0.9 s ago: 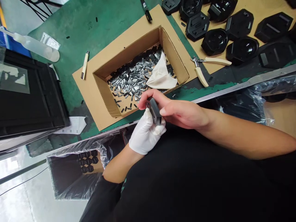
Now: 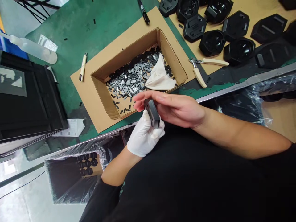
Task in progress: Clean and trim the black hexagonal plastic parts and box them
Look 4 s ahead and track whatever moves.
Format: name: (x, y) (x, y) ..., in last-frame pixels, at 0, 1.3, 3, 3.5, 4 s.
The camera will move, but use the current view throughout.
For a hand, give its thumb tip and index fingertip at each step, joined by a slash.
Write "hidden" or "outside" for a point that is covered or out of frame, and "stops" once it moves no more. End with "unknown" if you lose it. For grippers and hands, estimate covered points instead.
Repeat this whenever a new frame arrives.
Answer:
flat black hexagonal plastic part: (152, 113) (152, 116) (156, 117) (152, 122) (154, 126)
left hand: (155, 107)/(152, 118) (149, 109)/(152, 110) (159, 108)/(156, 113) (148, 113)/(148, 111) (147, 120)/(149, 117)
right hand: (152, 97)/(136, 99) (150, 136)/(137, 104) (155, 106)/(145, 110) (161, 137)/(146, 114) (166, 144)/(158, 132)

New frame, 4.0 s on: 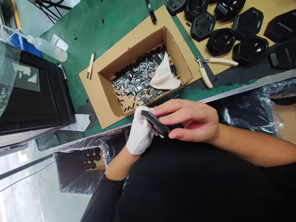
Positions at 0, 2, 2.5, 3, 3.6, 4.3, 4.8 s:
deep black hexagonal plastic part: hidden hidden hidden (194, 116) (187, 134) hidden (136, 119)
cream-handled cutting pliers: (205, 65) (205, 65) (205, 65) (205, 65) (204, 69) (163, 111) (157, 111)
right hand: (167, 141)/(159, 128) (137, 78)/(148, 83) unknown

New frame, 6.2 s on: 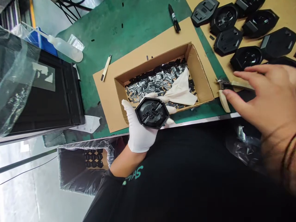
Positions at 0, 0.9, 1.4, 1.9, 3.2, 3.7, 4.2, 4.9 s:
deep black hexagonal plastic part: (152, 113) (143, 114) (139, 115) hidden (164, 120) (166, 120) (167, 117) (165, 121)
white wiping cloth: (180, 91) (145, 109) (149, 107) (148, 113) (171, 89) stops
right hand: (226, 90)/(232, 75) (149, 129)/(141, 132) (159, 119)/(149, 120) (157, 127)/(142, 135) (160, 130)/(151, 113) (169, 117)/(149, 107) (173, 127)/(150, 98) (172, 134)/(149, 107)

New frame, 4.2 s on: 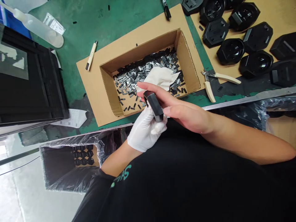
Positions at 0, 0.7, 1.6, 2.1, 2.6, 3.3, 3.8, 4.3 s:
deep black hexagonal plastic part: (154, 106) (152, 109) (161, 112) (163, 116) (158, 115) (159, 116) (162, 117) (161, 116)
left hand: (162, 100)/(154, 113) (163, 108)/(153, 119) (168, 110)/(158, 115) (171, 108)/(160, 114) (169, 118)/(160, 109) (169, 110)/(160, 112) (174, 112)/(163, 116) (170, 111)/(161, 116)
right hand: (159, 114)/(136, 86) (157, 120)/(135, 95) (158, 93)/(150, 106) (162, 108)/(151, 113) (159, 136)/(146, 98) (167, 134)/(148, 98) (168, 124)/(149, 101) (169, 127)/(148, 101)

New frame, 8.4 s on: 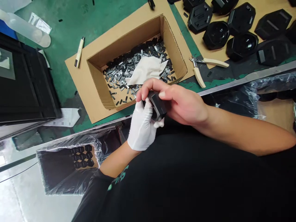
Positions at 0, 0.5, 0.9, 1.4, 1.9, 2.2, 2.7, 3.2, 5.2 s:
deep black hexagonal plastic part: (157, 105) (155, 106) (153, 107) (156, 110) (157, 110) (158, 109) (162, 113) (212, 114) hidden
right hand: (155, 101)/(146, 99) (156, 110)/(142, 97) (161, 104)/(136, 94) (160, 119)/(141, 102) (167, 120)/(143, 102) (171, 118)/(142, 92) (182, 127)/(159, 105) (229, 128)/(262, 103) unknown

